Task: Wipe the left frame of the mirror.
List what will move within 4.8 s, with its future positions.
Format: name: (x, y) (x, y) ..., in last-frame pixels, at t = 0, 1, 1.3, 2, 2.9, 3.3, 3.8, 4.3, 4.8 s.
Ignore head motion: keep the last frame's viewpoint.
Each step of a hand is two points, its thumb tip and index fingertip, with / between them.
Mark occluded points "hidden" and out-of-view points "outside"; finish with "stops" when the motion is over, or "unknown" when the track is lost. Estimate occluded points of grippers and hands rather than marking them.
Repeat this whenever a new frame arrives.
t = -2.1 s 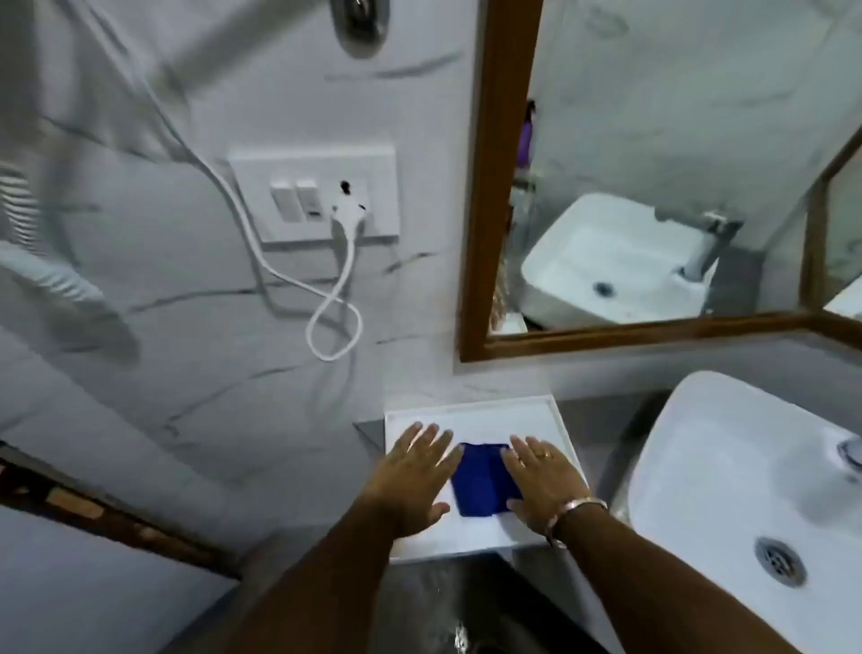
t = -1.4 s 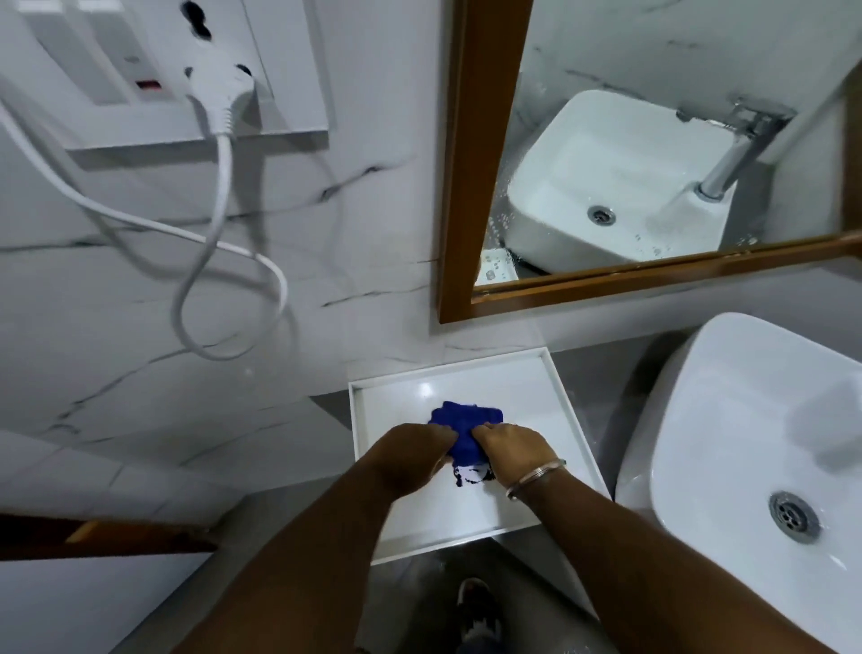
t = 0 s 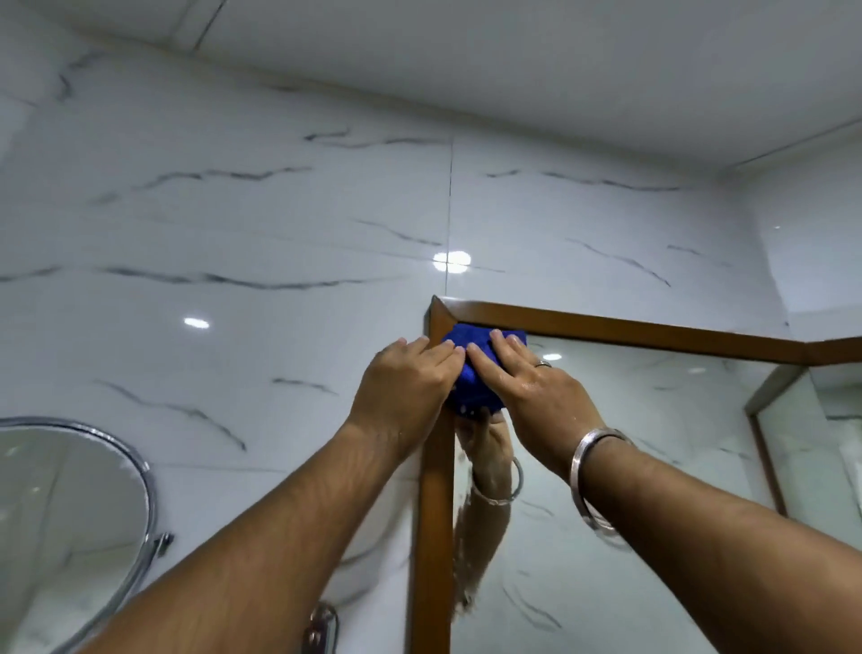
blue cloth: (477, 364) (473, 348) (493, 534) (487, 552) (478, 381) (486, 568) (478, 364) outside (483, 477)
left hand: (445, 387)/(452, 358) (399, 410)/(394, 353) (403, 408)/(395, 349) (397, 414)/(390, 357) (396, 427)/(390, 370) (392, 451)/(388, 394) (396, 501)/(396, 440) (381, 553)/(392, 490) outside
right hand: (510, 390)/(473, 340) (447, 365)/(463, 312) (451, 560)/(455, 523) (442, 607)/(454, 515) (443, 402)/(471, 343) (437, 608)/(463, 527) (449, 393)/(470, 331) outside (453, 515)/(463, 443)

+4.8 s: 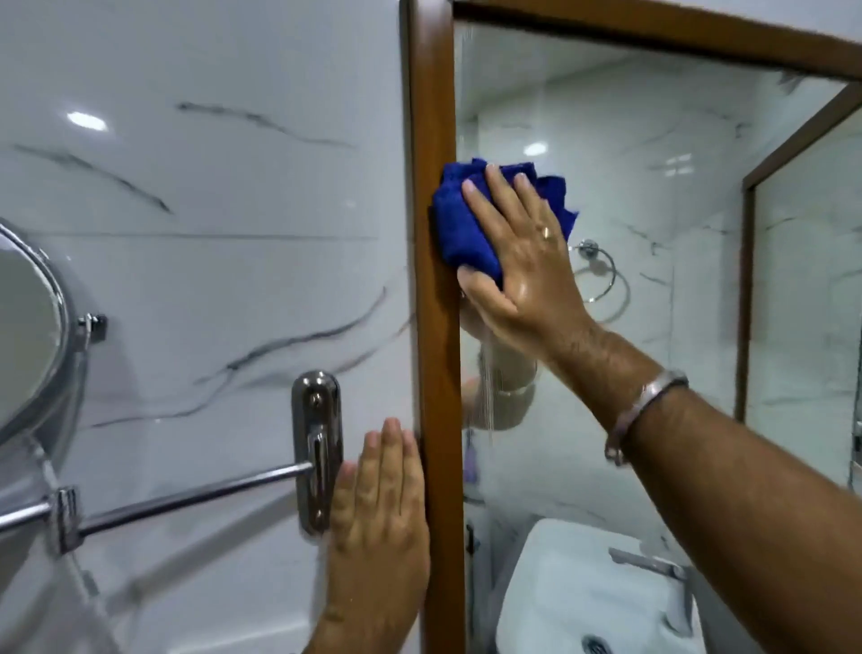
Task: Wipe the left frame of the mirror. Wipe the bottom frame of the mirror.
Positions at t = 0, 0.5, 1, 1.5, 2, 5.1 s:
blue cloth: (496, 218) outside (496, 361) outside (490, 340) hidden
left hand: (399, 500)/(396, 437) (410, 528)/(402, 467) stops
right hand: (460, 265)/(469, 179) outside/(475, 636) (463, 415)/(477, 331) outside (469, 373)/(479, 300) unknown

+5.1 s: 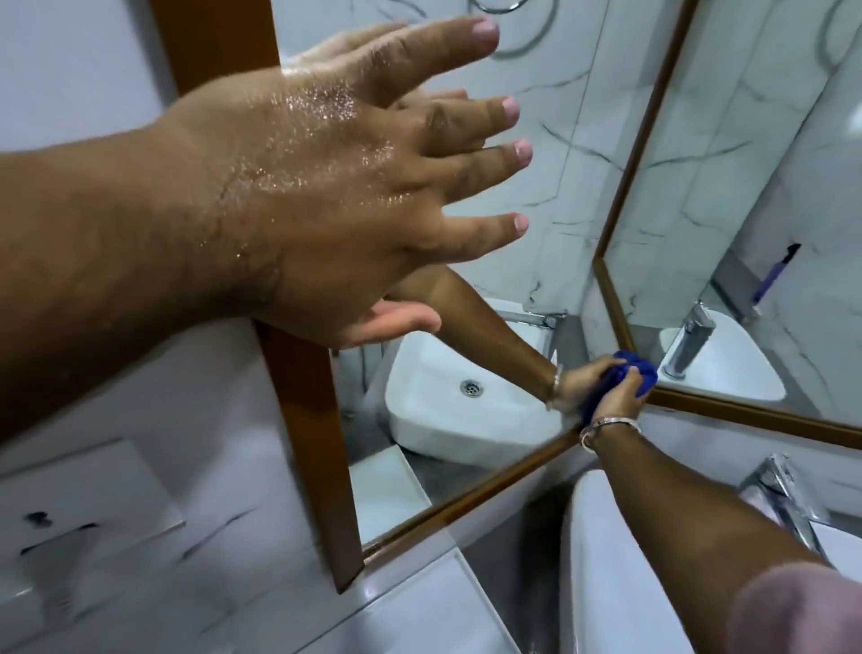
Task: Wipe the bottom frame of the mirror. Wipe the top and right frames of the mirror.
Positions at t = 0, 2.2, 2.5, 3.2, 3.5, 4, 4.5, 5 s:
blue cloth: hidden (647, 368) (748, 179) outside outside hidden outside outside

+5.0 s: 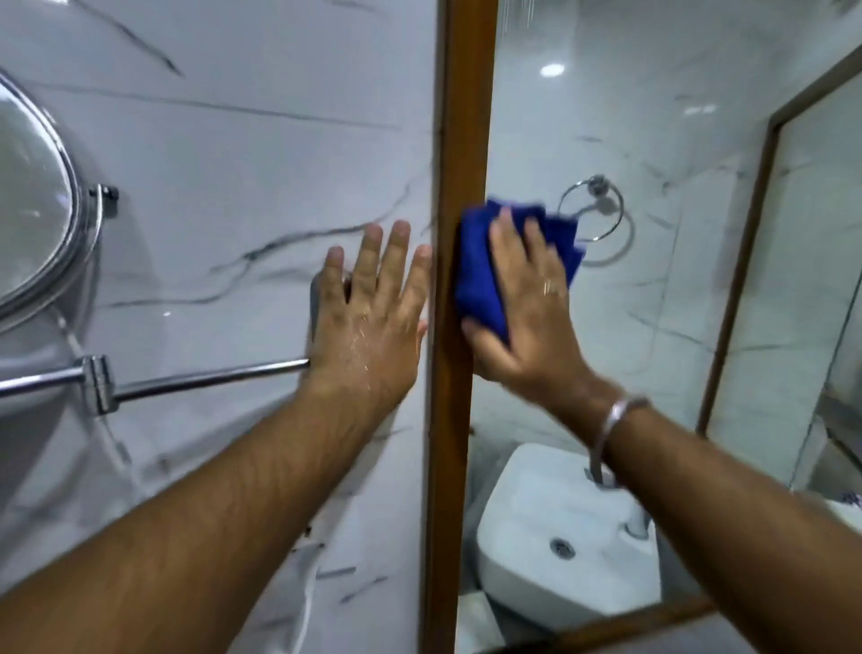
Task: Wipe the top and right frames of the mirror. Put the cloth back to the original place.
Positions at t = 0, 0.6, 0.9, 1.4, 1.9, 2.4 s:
blue cloth: (515, 267) outside outside outside outside outside
left hand: (423, 308)/(415, 230) (358, 636)/(388, 551) outside/(389, 639) outside outside outside
right hand: (465, 320)/(501, 225) outside outside/(456, 651) outside outside outside

